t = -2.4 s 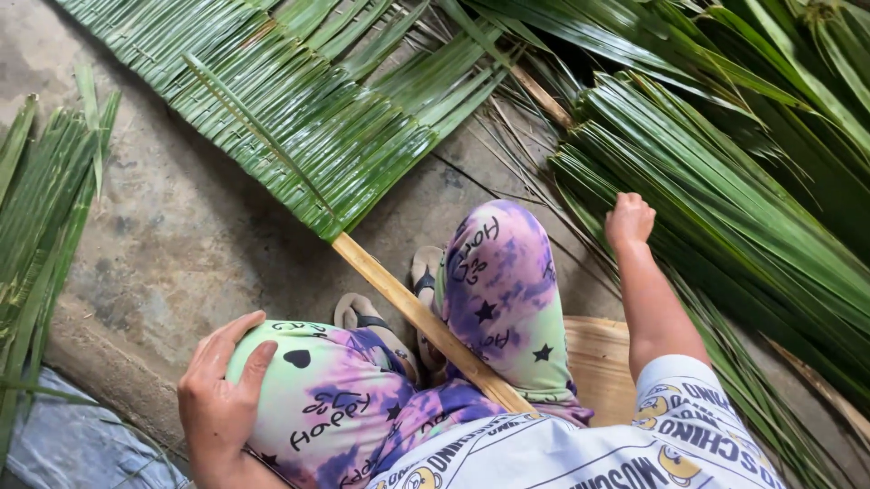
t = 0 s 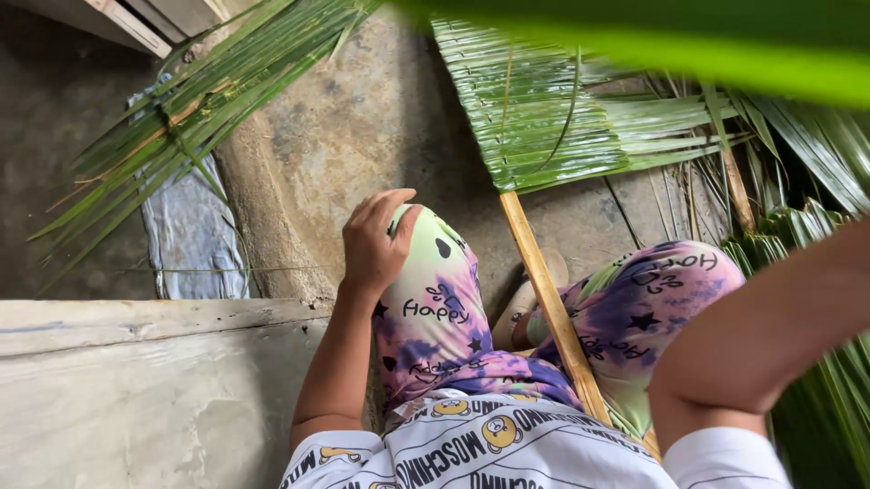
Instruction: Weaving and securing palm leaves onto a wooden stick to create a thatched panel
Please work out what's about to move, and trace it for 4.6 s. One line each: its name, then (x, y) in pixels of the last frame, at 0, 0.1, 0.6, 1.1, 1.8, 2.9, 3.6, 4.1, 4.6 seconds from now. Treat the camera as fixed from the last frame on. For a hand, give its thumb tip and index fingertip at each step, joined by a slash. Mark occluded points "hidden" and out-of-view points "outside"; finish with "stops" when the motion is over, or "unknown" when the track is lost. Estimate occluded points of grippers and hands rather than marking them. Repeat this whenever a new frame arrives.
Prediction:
pair of green palm leaflets: (666, 41) (633, 113) (543, 182) (501, 208) (499, 218) (513, 188) (508, 207) stops
left hand: (419, 208)/(414, 196) (418, 209)/(415, 197) (487, 192)/(484, 177) (470, 195)/(473, 189) (486, 204)/(485, 200) (488, 181)/(482, 172) (490, 187)/(474, 184) (497, 189)/(480, 184) (500, 187)/(485, 182)
right hand: outside/(856, 142) (799, 142)/(807, 138) (576, 184)/(586, 183) (546, 199)/(549, 204) (565, 195)/(563, 210) (563, 180)/(555, 193) (581, 193)/(564, 204) (577, 188)/(561, 201) (544, 186)/(548, 195)

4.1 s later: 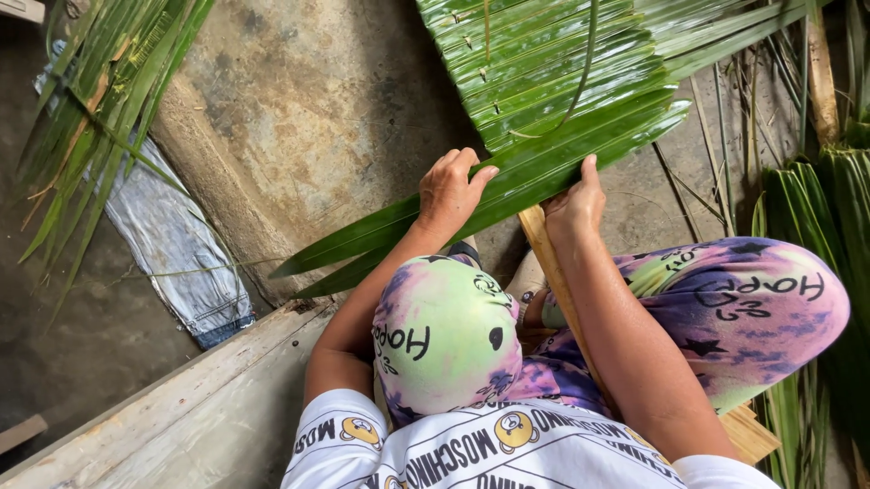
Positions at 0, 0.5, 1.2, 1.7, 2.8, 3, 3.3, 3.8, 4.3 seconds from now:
left hand: (496, 174)/(475, 168) (500, 171)/(481, 165) (501, 172)/(482, 168) (489, 192)/(479, 184) (496, 183)/(488, 173) stops
right hand: (599, 151)/(578, 161) (556, 156)/(562, 161) (556, 158)/(563, 164) (566, 158)/(570, 167) (582, 141)/(586, 151) (581, 145)/(584, 155) (583, 142)/(589, 153) (587, 139)/(591, 149) (554, 158)/(564, 174)

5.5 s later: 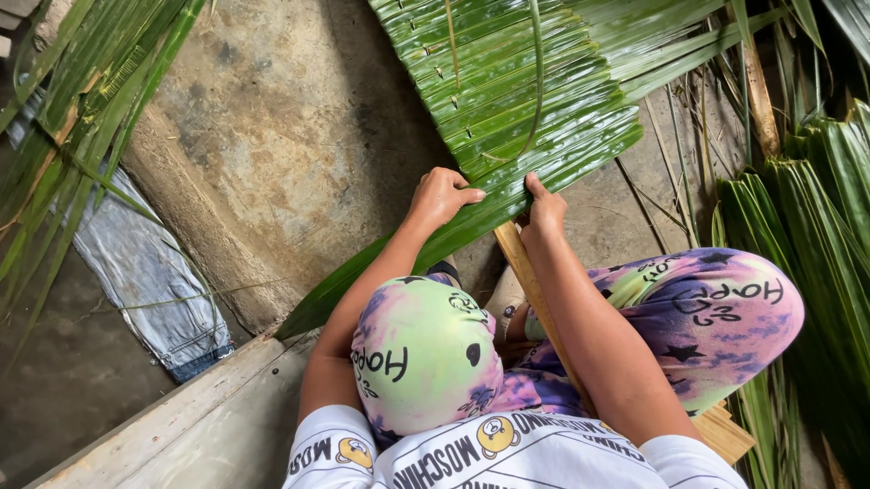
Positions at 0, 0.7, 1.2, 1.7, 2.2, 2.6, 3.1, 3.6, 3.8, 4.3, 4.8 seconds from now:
pair of green palm leaflets: (489, 206) (487, 205) (487, 201) (489, 197) (490, 197) (499, 187) (510, 179) (509, 184) (507, 181) (523, 168) (517, 176)
left hand: (481, 199)/(472, 194) (481, 196)/(471, 194) (475, 205)/(471, 193) (475, 205)/(474, 190) (473, 203)/(465, 183) (457, 163)/(451, 166) (481, 192)/(464, 201) (483, 188)/(469, 195) (481, 183)/(464, 187) (491, 170)/(479, 176) (495, 169)/(481, 172)
right hand: (531, 169)/(537, 182) (530, 164)/(538, 175) (531, 162)/(538, 170) (530, 162)/(537, 169) (532, 160)/(539, 171) (530, 165)/(538, 176) (523, 163)/(530, 173) (521, 162)/(528, 173) (523, 161)/(530, 171) (521, 166)/(533, 184) (514, 169)/(513, 186)

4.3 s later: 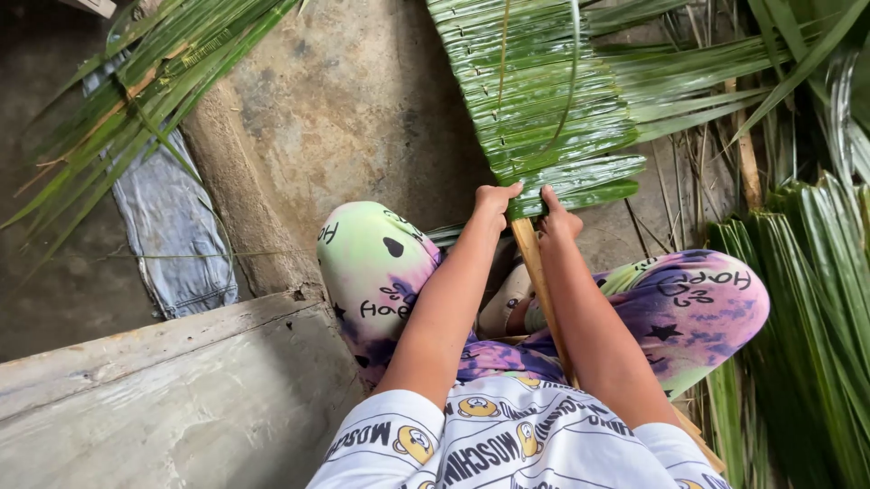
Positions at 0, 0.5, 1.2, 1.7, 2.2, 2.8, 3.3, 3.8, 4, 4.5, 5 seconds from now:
pair of green palm leaflets: (551, 189) (547, 192) (561, 193) (571, 205) (566, 202) (567, 196) (563, 198) (559, 195) (559, 194) (560, 191) (569, 185)
left hand: (523, 184)/(509, 190) (528, 183)/(512, 185) (525, 189)/(511, 188) (511, 188)/(515, 201) (498, 188)/(510, 204) (498, 193)/(507, 213) (497, 192)/(505, 214) (494, 185)/(500, 206) (492, 184)/(497, 202) (511, 184)/(502, 187) (516, 178)/(503, 179)
right hand: (549, 186)/(556, 207) (547, 183)/(540, 202) (605, 161)/(583, 174) (613, 187)/(610, 213) (613, 179)/(607, 203) (606, 166)/(599, 186) (602, 161)/(597, 185) (595, 155)/(591, 179) (597, 148)/(594, 177) (598, 153)/(591, 174) (534, 170)/(537, 187)

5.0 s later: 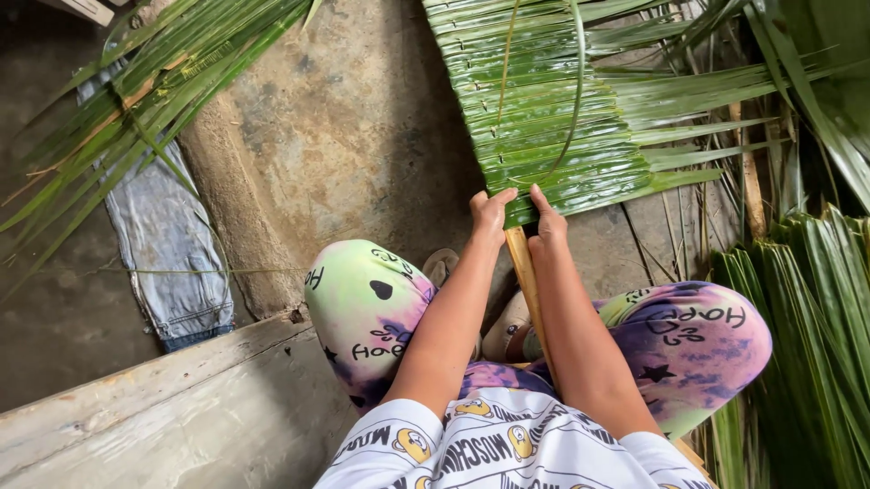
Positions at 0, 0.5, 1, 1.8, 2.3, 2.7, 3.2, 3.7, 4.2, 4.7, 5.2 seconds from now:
thin green stitching strip: (580, 65) (580, 65) outside (529, 162) (540, 88) (560, 134) (581, 114) (558, 68) (561, 139) (542, 154) (537, 135)
left hand: (518, 188)/(505, 189) (495, 135)/(484, 126) (499, 125)/(495, 126) (507, 175)/(506, 172) (509, 177)/(508, 176) (512, 177)/(511, 177) (516, 179)/(508, 180) (517, 173)/(507, 174) (483, 202)/(493, 191) (486, 220)/(486, 208) (487, 222)/(506, 218)
right hand: (536, 181)/(539, 197) (530, 187)/(538, 203) (526, 196)/(534, 211) (534, 173)/(535, 188) (528, 178)/(532, 185) (526, 175)/(534, 190) (529, 177)/(534, 191) (528, 175)/(536, 187) (528, 173)/(531, 185) stops

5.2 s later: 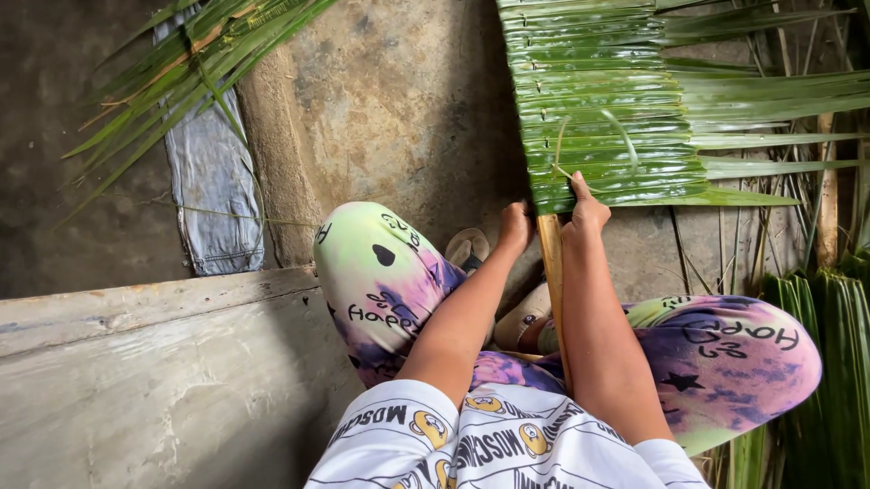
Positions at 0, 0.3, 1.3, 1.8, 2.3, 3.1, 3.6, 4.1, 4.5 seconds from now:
pair of green palm leaflets: (620, 194) (620, 194) (622, 193) (621, 195) (622, 197) (623, 193) (641, 195) (632, 203) (628, 209)
thatched palm panel on wooden stick: (601, 101) (603, 102) (603, 100) (602, 106) (606, 103) (602, 92) (612, 40) (611, 92) (604, 102)
thin green stitching strip: (612, 120) (613, 135) (603, 127) (608, 133) (609, 123) (605, 118) (597, 103) (585, 82) (558, 127)
left hand: (525, 215)/(546, 214) (531, 217)/(551, 216) (535, 209)/(551, 207) (535, 208)/(549, 205) (536, 208)/(548, 204) (583, 172)/(574, 173) (698, 139)/(703, 153) outside (566, 139)/(570, 134)
right hand: (576, 165)/(582, 185) (578, 165)/(584, 184) (579, 167)/(585, 184) (578, 167)/(583, 181) (579, 167)/(585, 184) (576, 177)/(583, 186) (586, 174)/(590, 181) (580, 177)/(589, 199) (573, 185)/(581, 205)

